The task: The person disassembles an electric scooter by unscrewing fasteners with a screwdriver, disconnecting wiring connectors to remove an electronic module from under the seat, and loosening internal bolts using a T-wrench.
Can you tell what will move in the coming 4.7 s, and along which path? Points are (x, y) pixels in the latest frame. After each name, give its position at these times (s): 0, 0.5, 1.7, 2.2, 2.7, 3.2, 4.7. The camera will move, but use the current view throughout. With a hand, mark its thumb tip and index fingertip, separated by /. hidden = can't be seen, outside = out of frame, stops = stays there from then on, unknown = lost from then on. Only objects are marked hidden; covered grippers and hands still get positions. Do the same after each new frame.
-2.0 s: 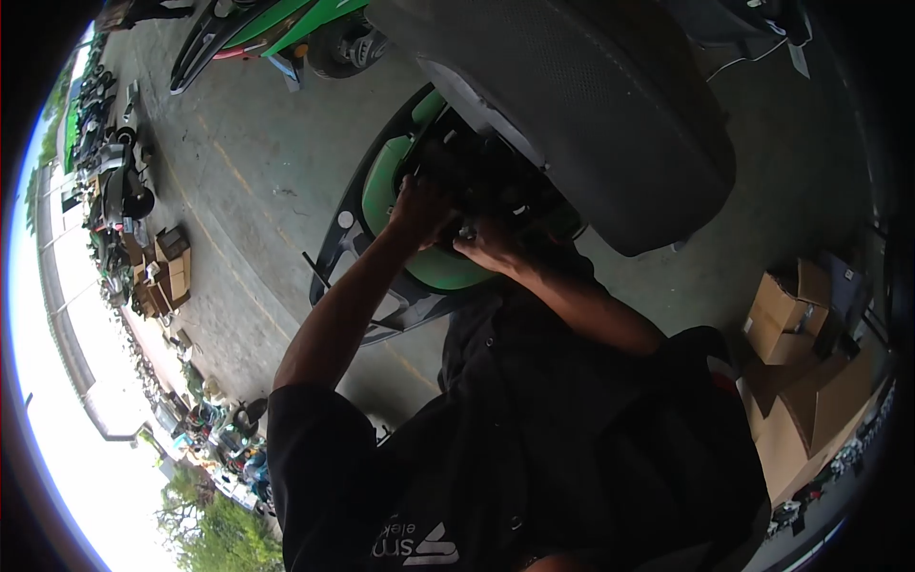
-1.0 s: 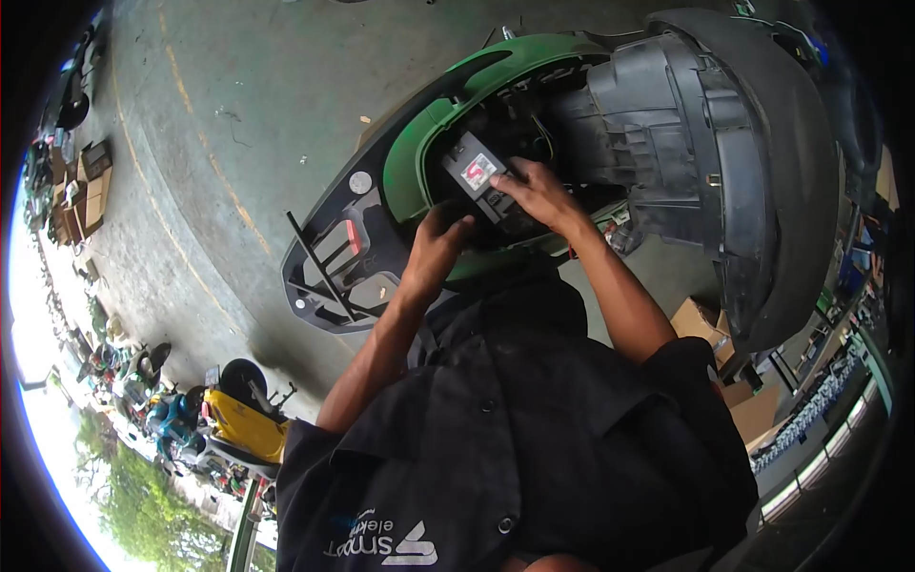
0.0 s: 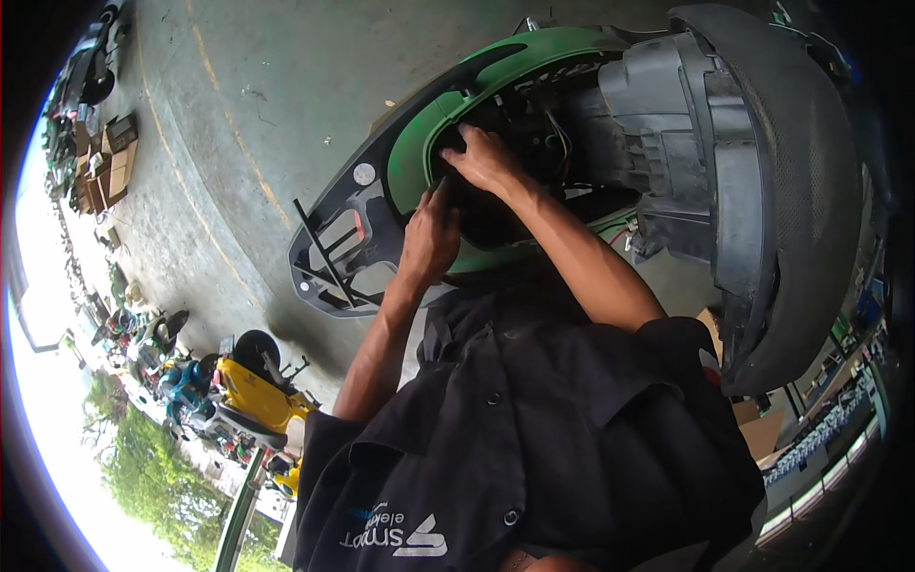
black electronic module with label: (455, 160) (453, 168) (467, 155) (463, 155) (467, 149) (460, 180) (470, 161)
left hand: (454, 209)/(444, 180) (455, 217)/(457, 194) (489, 173)/(471, 166) (470, 173)/(459, 168) (469, 167)/(463, 160) (425, 198)/(434, 174) (475, 163)/(469, 159)
right hand: (442, 154)/(459, 135) (474, 178)/(465, 171) (467, 212)/(482, 174) (465, 208)/(470, 176) (477, 183)/(474, 161) (482, 198)/(482, 172) (454, 178)/(452, 173)

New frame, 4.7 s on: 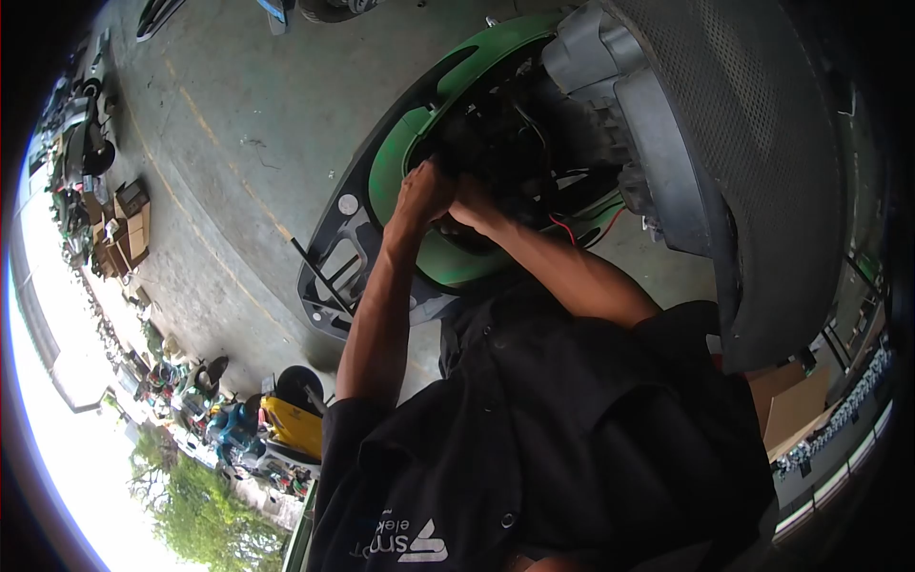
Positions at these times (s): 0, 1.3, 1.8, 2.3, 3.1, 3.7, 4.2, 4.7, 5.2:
black electronic module with label: (449, 172) (453, 188) (452, 205) (461, 215) hidden hidden hidden hidden hidden
left hand: (450, 173)/(446, 170) (441, 175)/(438, 167) (440, 179)/(433, 156) (445, 189)/(445, 185) (451, 187)/(451, 185) (452, 186)/(453, 183) (451, 185)/(452, 183) (450, 191)/(449, 187) (452, 198)/(447, 188)
right hand: (438, 191)/(437, 186) (479, 218)/(471, 200) (469, 240)/(476, 230) (475, 237)/(475, 223) (479, 239)/(484, 233) (474, 233)/(487, 228) (473, 227)/(485, 220) (472, 224)/(475, 217) (473, 255)/(459, 241)

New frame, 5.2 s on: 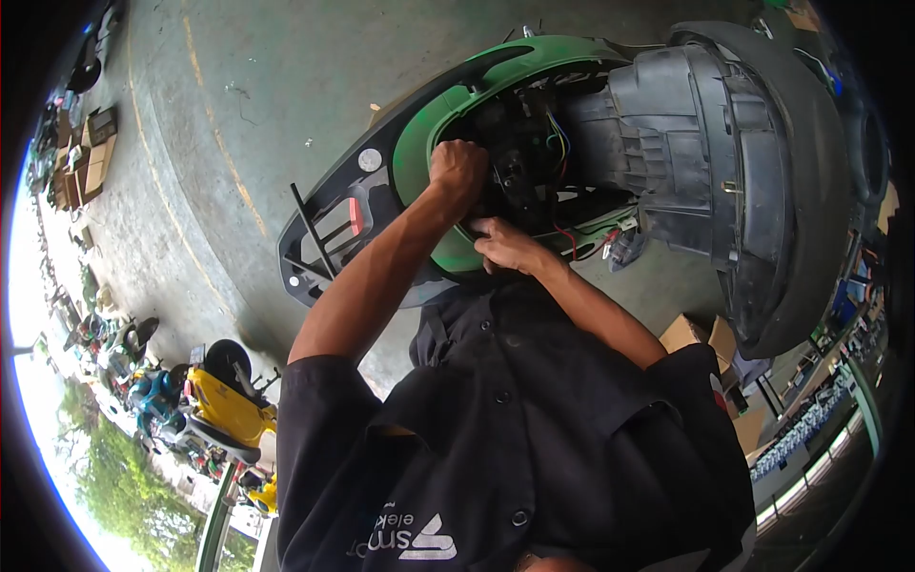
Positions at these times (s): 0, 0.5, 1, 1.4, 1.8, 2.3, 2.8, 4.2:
left hand: (470, 184)/(468, 172) (466, 179)/(468, 175) (470, 193)/(468, 172) (470, 183)/(470, 169) (443, 198)/(447, 192) (405, 243)/(410, 236) (382, 267)/(389, 260) (488, 266)/(466, 228)
right hand: (480, 244)/(462, 229) (478, 254)/(463, 227) (479, 243)/(470, 221) (472, 246)/(471, 231) (469, 243)/(469, 231) (468, 238)/(473, 233) (491, 233)/(485, 224) (484, 234)/(476, 209)

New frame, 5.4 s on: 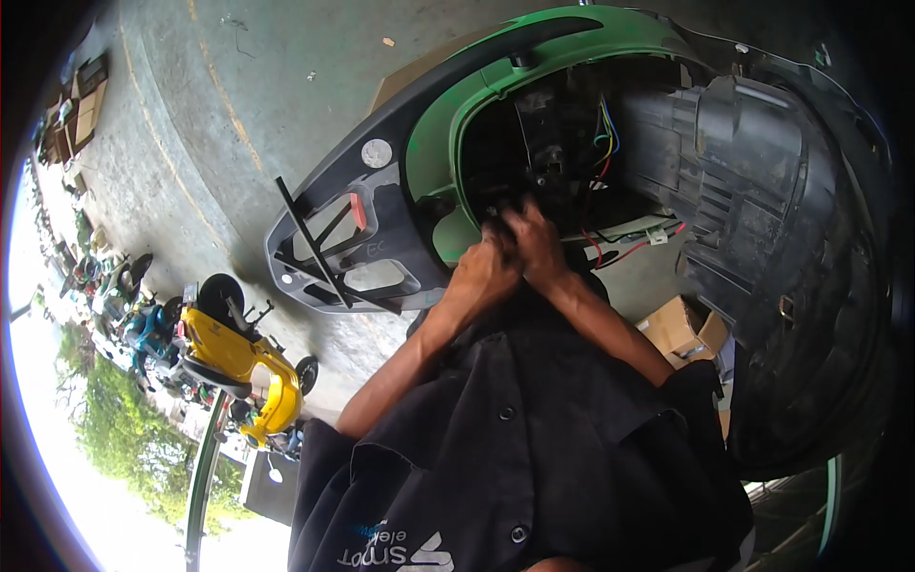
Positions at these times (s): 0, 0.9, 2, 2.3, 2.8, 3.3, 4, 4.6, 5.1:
black T-handle wrench: (315, 243) (315, 243) (315, 243) (315, 243) (315, 243) (319, 238) (523, 551) (656, 379) (607, 358)
left hand: (514, 255)/(489, 225) (509, 252)/(490, 222) (509, 249)/(496, 225) (507, 249)/(499, 222) (280, 262)/(282, 253) (308, 233)/(300, 226) (537, 551)/(517, 543) (672, 365)/(667, 355) (627, 193)/(620, 189)
right hand: (504, 233)/(500, 209) (499, 230)/(502, 207) (513, 220)/(515, 206) (506, 226)/(512, 210) (557, 281)/(563, 272) (523, 344)/(531, 335) (537, 447)/(557, 432) (665, 372)/(664, 370) (612, 346)/(608, 347)

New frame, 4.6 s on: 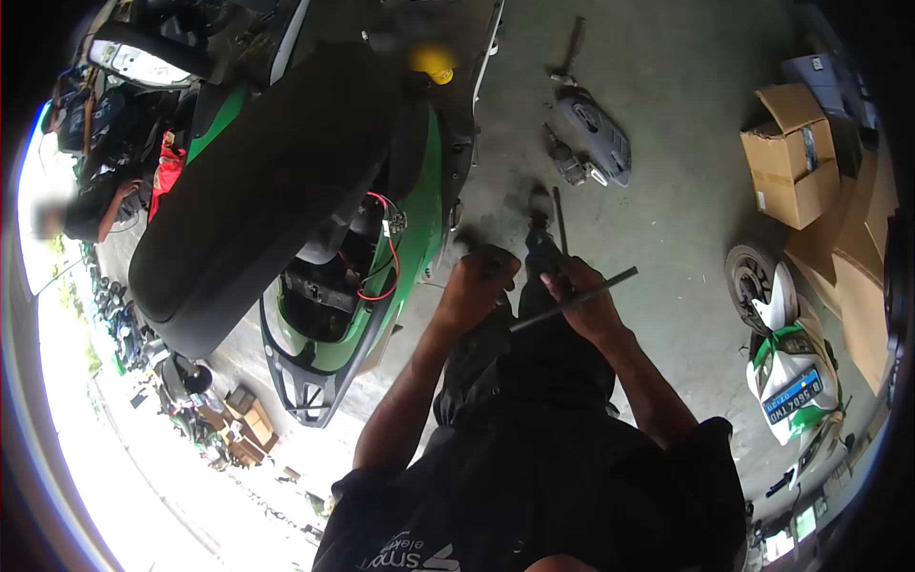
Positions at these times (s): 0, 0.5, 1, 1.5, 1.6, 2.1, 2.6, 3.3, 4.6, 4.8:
black T-handle wrench: (569, 290) (592, 317) (595, 296) (595, 300) (595, 296) (594, 298) (596, 308) (591, 302) (344, 388) (344, 375)
left hand: (514, 266)/(511, 262) (471, 190)/(470, 193) (463, 165)/(456, 165) (459, 145)/(451, 148) (458, 145)/(452, 149) (461, 134)/(452, 133) (442, 92)/(439, 96) (455, 102)/(449, 100) (321, 348)/(328, 343) (327, 343)/(336, 334)
right hand: (547, 276)/(556, 272) (578, 301)/(582, 305) (581, 281)/(583, 290) (581, 286)/(584, 295) (581, 283)/(584, 292) (580, 284)/(581, 291) (585, 294)/(585, 303) (578, 284)/(576, 294) (296, 410)/(304, 392) (295, 396)/(298, 377)

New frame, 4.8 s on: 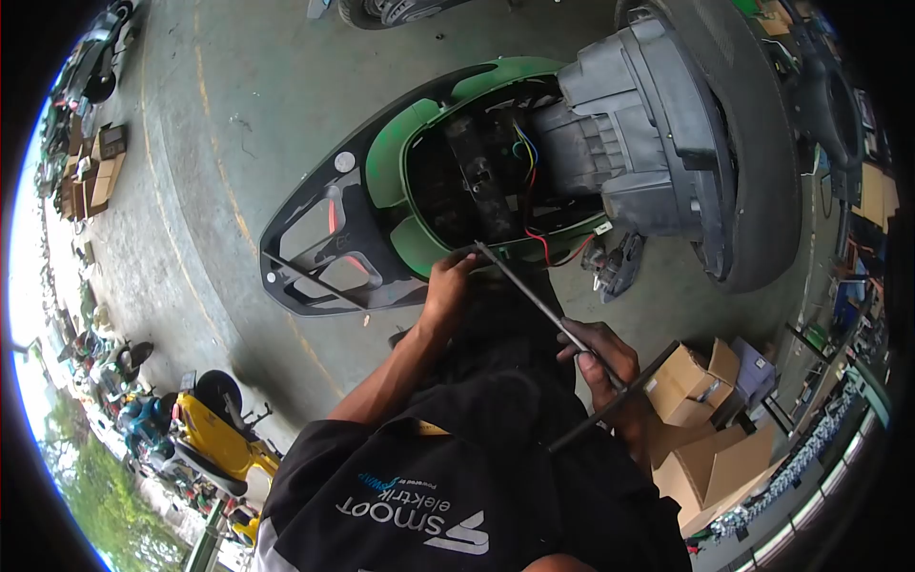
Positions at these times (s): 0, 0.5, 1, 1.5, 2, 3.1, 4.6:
black T-handle wrench: (579, 346) (559, 304) (518, 208) (451, 118) (463, 120) (468, 168) (428, 150)
left hand: (472, 251)/(484, 249) (462, 217)/(471, 206) (441, 168)/(445, 164) (466, 144)/(466, 151) (476, 199)/(455, 170) (468, 188)/(460, 185) (470, 175)/(461, 160)
right hand: (584, 354)/(570, 320) (563, 303)/(548, 271) (495, 174)/(487, 166) (423, 128)/(441, 120) (448, 126)/(453, 122) (450, 165)/(449, 156) (400, 144)/(416, 137)

